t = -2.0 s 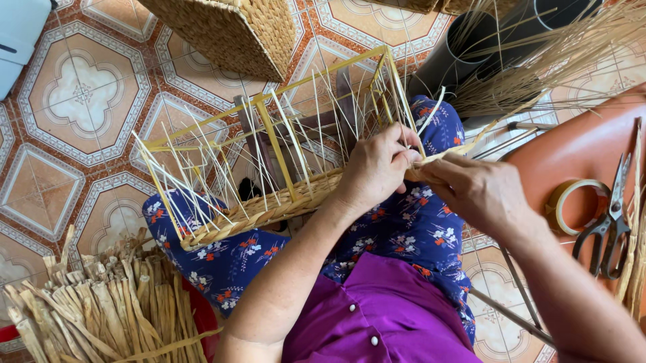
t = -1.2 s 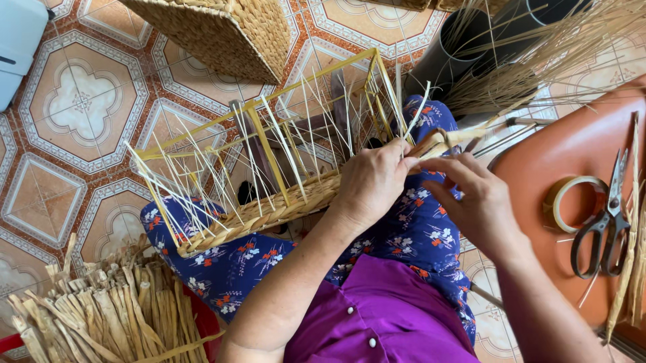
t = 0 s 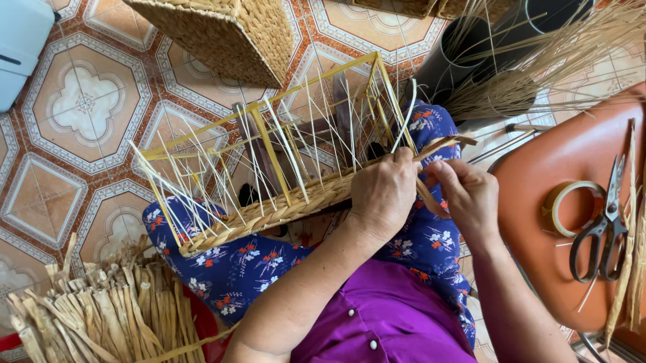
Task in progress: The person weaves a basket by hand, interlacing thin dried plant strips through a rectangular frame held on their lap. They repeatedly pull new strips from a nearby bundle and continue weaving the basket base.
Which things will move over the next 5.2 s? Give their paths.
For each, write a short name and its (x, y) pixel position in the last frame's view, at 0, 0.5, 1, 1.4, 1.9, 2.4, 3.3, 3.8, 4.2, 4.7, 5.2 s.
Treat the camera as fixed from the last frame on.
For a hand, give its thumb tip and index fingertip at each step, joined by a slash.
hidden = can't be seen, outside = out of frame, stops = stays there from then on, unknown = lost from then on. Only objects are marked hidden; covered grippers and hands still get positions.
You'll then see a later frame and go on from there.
wire-frame woven basket: (275, 159) (274, 162) (274, 155) (276, 153) (282, 155) (280, 156) (275, 153) (271, 157) (276, 157) (270, 146) (276, 135)
pale dried weaving strip: (442, 144) (415, 113) (388, 88) (395, 98) (394, 79) (415, 91) (469, 96) (541, 149) (551, 134) (487, 125) (282, 181)
left hand: (417, 159)/(404, 163) (406, 154)/(400, 171) (399, 147)/(394, 155) (386, 191)/(381, 157) (413, 183)/(420, 157) (363, 189)/(361, 168) (376, 180)/(381, 158) (401, 156)/(411, 143) (414, 150)/(417, 143) (415, 116)/(406, 113) (66, 207)/(34, 213)
right hand: (439, 163)/(432, 163) (410, 143)/(412, 137) (421, 147)/(416, 135) (428, 137)/(423, 140) (439, 131)/(430, 134) (456, 134)/(448, 135) (506, 138)/(502, 143) (518, 156)/(485, 157) (462, 151)/(457, 141) (461, 146)/(454, 139) (466, 118)/(407, 91)

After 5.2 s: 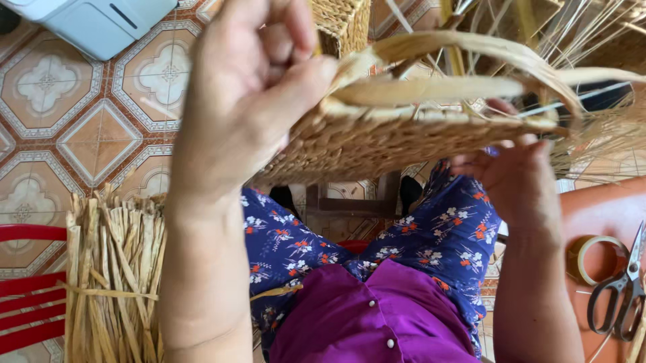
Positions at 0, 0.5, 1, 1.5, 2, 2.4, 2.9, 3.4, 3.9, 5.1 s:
wire-frame woven basket: (414, 96) (361, 163) (349, 165) (351, 160) stops
pale dried weaving strip: (474, 89) (405, 276) (361, 291) (367, 303) (334, 304) (322, 297) (337, 224) (389, 228) (343, 233) (349, 274)
left hand: (314, 70)/(297, 66) (276, 221)/(281, 200) (277, 221)/(274, 209) (277, 227)/(274, 219) (271, 229)/(272, 222) (272, 227)/(268, 219) (291, 224)/(281, 216) (296, 243)/(292, 234) (282, 229)/(277, 225) (291, 222)/(286, 211)
right hand: (547, 138)/(495, 113) (447, 217)/(440, 179) (372, 262)/(359, 240) (373, 197)/(377, 149) (323, 243)/(311, 202) (282, 229)/(273, 219) (331, 231)/(328, 225) (492, 227)/(463, 240) (334, 283)/(333, 240) (335, 242)/(326, 223)

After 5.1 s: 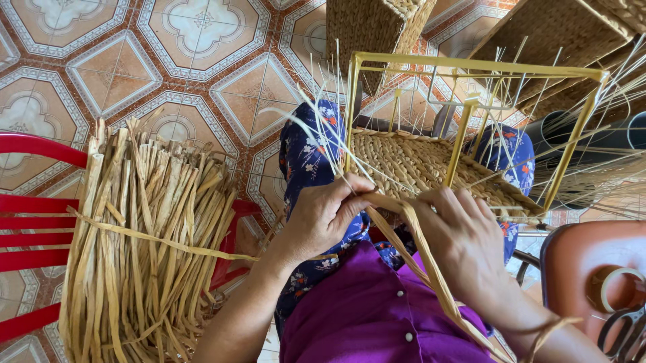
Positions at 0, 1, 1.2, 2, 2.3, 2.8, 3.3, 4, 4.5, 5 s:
pale dried weaving strip: (429, 262) (423, 279) (423, 285) (436, 287) (431, 288) (422, 277) (483, 188) (516, 220) (448, 230) (420, 229)
left hand: (372, 198)/(370, 187) (372, 204)/(378, 188) (374, 211)/(382, 199) (376, 200)/(379, 196) (375, 193)/(381, 193) (380, 195)/(376, 185) (388, 201)/(385, 194) (386, 195)/(387, 191) (383, 192)/(373, 185) (382, 189)/(379, 184)
right hand: (410, 228)/(407, 207) (397, 201)/(416, 200) (397, 186)/(405, 182) (396, 196)/(411, 183) (392, 168)/(405, 134) (395, 232)/(395, 210) (425, 221)/(446, 162) (401, 210)/(408, 199) (466, 262)/(469, 232) (436, 268)/(434, 248)

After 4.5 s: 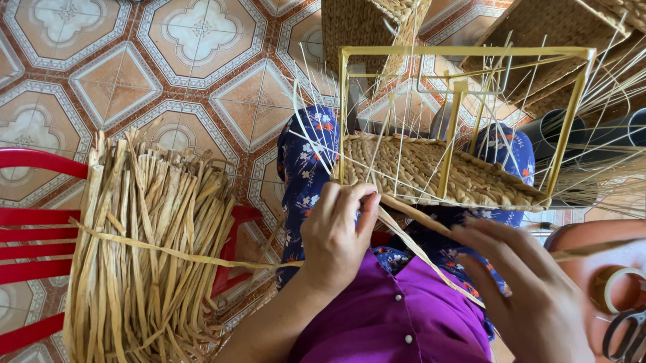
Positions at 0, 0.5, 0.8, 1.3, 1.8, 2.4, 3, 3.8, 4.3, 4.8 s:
pale dried weaving strip: (444, 230) (417, 230) (485, 190) (448, 206) (495, 209) (418, 236) (447, 265) (447, 267) (426, 209) (423, 205)
left hand: (379, 195)/(369, 188) (377, 191)/(374, 186) (396, 202)/(390, 196) (385, 209)/(379, 200) (395, 205)/(399, 197) (400, 229)/(386, 206) (400, 207)/(399, 198) (400, 204)/(397, 196) (400, 190)/(395, 184) (407, 207)/(405, 197)
right hand: (463, 262)/(465, 231) (434, 268)/(431, 248) (460, 248)/(459, 235) (422, 201)/(422, 196) (462, 258)/(458, 227) (416, 234)/(432, 213) (448, 213)/(461, 201) (464, 159)/(476, 171) (412, 250)/(427, 223) (439, 212)/(440, 195)

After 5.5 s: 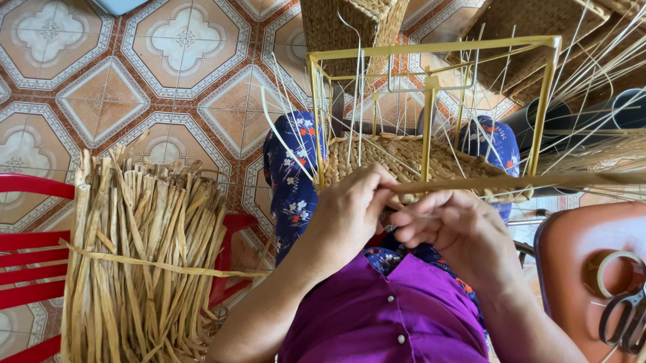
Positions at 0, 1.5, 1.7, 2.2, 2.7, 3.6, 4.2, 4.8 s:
flat yellowish dried plant strip: (170, 267) (170, 267) (170, 267) (170, 267) (170, 267) (170, 267) (170, 267) (168, 301)
pale dried weaving strip: (495, 183) (471, 206) (480, 210) (438, 206) (472, 219) (469, 226) stops
left hand: (391, 192)/(386, 187) (422, 210)/(413, 193) (411, 202)/(403, 195) (406, 185)/(407, 176) (413, 211)/(401, 183) (311, 227)/(306, 210) (153, 250)/(143, 277) (128, 236)/(130, 239)
right hand: (446, 204)/(428, 196) (521, 217)/(526, 198) (467, 237)/(475, 218) (437, 157)/(431, 131) (471, 179)/(474, 167) unknown

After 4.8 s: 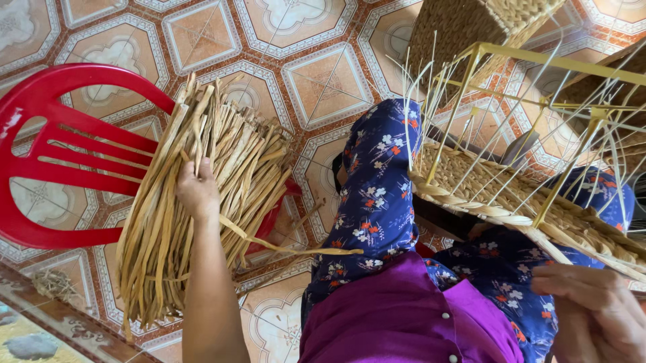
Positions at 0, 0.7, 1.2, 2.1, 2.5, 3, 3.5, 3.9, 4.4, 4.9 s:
wire-frame woven basket: (540, 166) (540, 166) (540, 166) (554, 156) (555, 158) (546, 158) (543, 153) (541, 153) (546, 162) (548, 165)
flat yellowish dried plant strip: (242, 235) (373, 228) (329, 186) stops
brown dried plant strip: hidden (425, 233) (600, 332) (583, 322) (596, 309) (595, 307) (597, 304) (593, 306) (621, 338) hidden
pale dried weaving strip: (550, 250) (550, 250) (550, 250) outside outside outside outside outside outside outside
left hand: (206, 163)/(206, 166) (330, 234)/(330, 228) (170, 153)/(134, 126) (527, 245)/(541, 236) (548, 218)/(554, 209) (545, 201)/(551, 197) (538, 203)/(555, 190) (535, 204)/(546, 189) (542, 218)/(551, 198) (543, 230)/(574, 221)
right hand: (553, 283)/(549, 286) (474, 265)/(474, 216) outside (589, 265)/(596, 249) (579, 254)/(590, 244) (565, 222)/(571, 215) (562, 215)/(562, 207) (554, 221)/(553, 214) (551, 241)/(564, 223) (574, 249)/(588, 234)

